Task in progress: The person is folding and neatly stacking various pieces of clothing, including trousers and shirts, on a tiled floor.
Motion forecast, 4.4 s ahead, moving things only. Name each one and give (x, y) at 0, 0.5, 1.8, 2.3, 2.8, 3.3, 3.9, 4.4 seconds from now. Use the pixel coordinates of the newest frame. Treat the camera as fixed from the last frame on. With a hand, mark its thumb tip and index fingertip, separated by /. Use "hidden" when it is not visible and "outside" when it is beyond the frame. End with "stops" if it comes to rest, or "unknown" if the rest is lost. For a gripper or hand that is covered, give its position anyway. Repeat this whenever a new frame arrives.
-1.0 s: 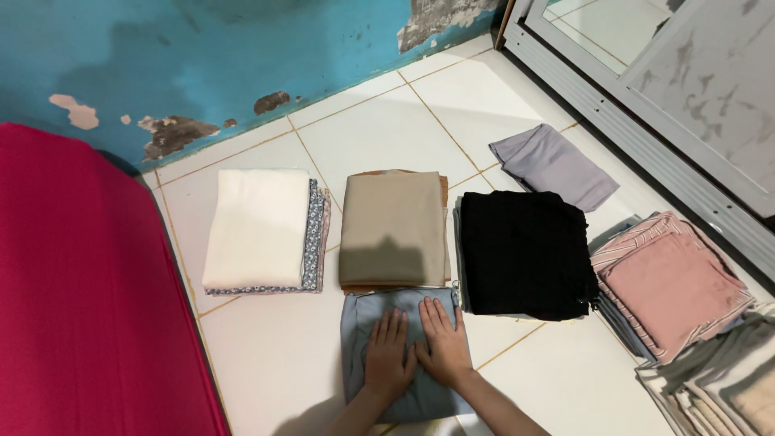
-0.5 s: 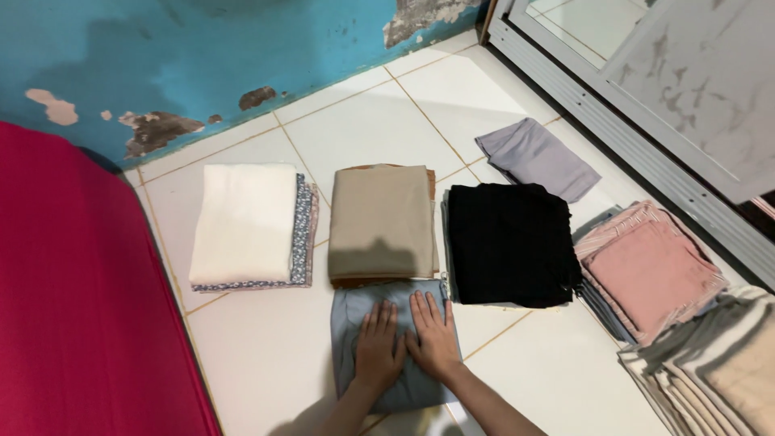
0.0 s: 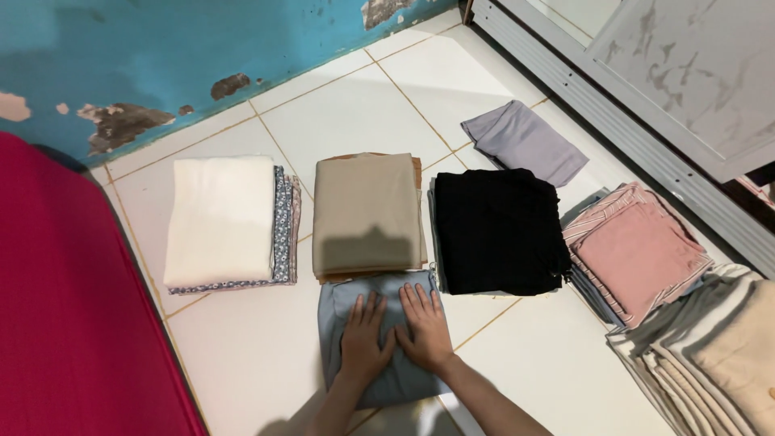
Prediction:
left hand: (391, 330)/(385, 300) (391, 329)/(383, 297) (389, 332)/(380, 300) (387, 328)/(381, 297) (383, 331)/(370, 301) (372, 333)/(354, 301) (382, 326)/(377, 301) (381, 331)/(367, 299)

